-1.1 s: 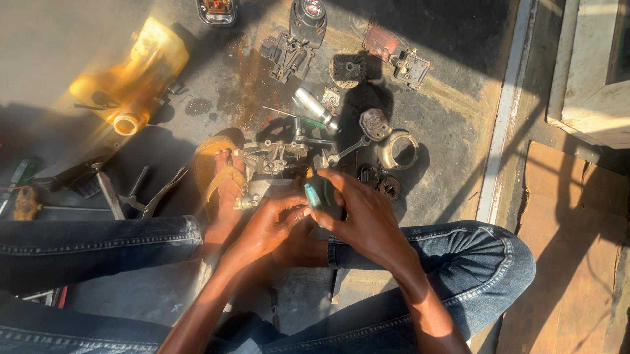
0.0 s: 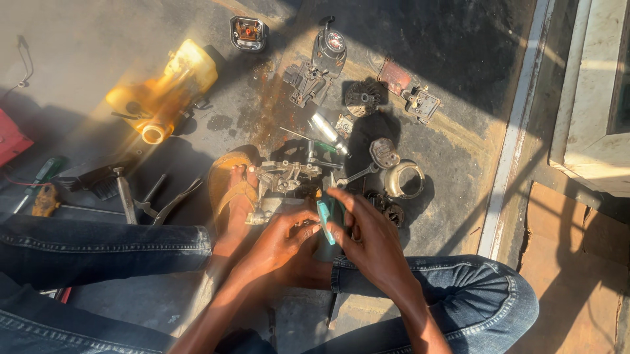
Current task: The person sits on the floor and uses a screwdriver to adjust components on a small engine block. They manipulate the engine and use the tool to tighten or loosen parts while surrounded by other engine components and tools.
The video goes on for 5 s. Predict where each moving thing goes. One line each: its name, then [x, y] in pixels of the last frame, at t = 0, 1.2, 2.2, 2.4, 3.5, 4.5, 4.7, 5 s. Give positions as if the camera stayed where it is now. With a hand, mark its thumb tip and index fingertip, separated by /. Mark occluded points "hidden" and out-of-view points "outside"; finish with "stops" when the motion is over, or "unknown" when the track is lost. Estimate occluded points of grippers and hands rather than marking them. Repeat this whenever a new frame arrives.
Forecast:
right hand: [336, 233]/[333, 210] [336, 235]/[333, 210] [334, 236]/[327, 223] [336, 231]/[335, 218] [339, 223]/[332, 224] [335, 239]/[329, 220] [336, 232]/[327, 225] [335, 232]/[323, 226]

